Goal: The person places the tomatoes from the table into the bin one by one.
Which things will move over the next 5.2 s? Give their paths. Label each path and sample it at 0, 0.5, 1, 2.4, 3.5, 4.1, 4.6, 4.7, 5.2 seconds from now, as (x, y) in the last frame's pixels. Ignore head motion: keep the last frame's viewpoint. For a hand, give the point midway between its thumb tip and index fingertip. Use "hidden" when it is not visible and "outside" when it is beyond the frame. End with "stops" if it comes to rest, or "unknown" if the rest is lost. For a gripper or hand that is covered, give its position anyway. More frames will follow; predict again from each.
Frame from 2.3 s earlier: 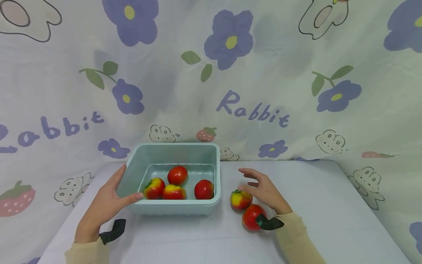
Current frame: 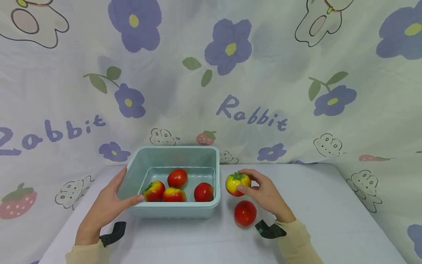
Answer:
yellow-red tomato with green stem: (238, 184) (236, 181) (230, 180) (200, 183) (185, 200) stops
right hand: (231, 181) (230, 178) (223, 177) (192, 184) (202, 189) (228, 191) (243, 200) (243, 200) (242, 207)

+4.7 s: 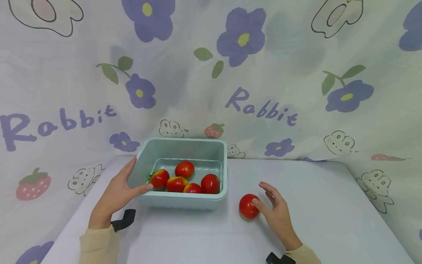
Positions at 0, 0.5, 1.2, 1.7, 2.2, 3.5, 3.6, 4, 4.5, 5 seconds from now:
red tomato with yellow top: (249, 207) (249, 207) (250, 210) (251, 207) (252, 202) (249, 178) (248, 175) (245, 167) (239, 158) (231, 152)
right hand: (250, 193) (248, 200) (247, 207) (248, 205) (250, 201) (247, 178) (247, 175) (243, 168) (237, 158) (228, 153)

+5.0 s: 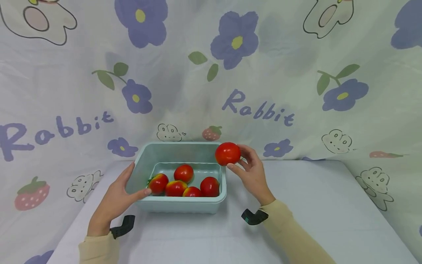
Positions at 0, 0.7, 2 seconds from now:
red tomato with yellow top: (228, 154) (217, 153) (202, 174)
right hand: (226, 155) (214, 153) (217, 154)

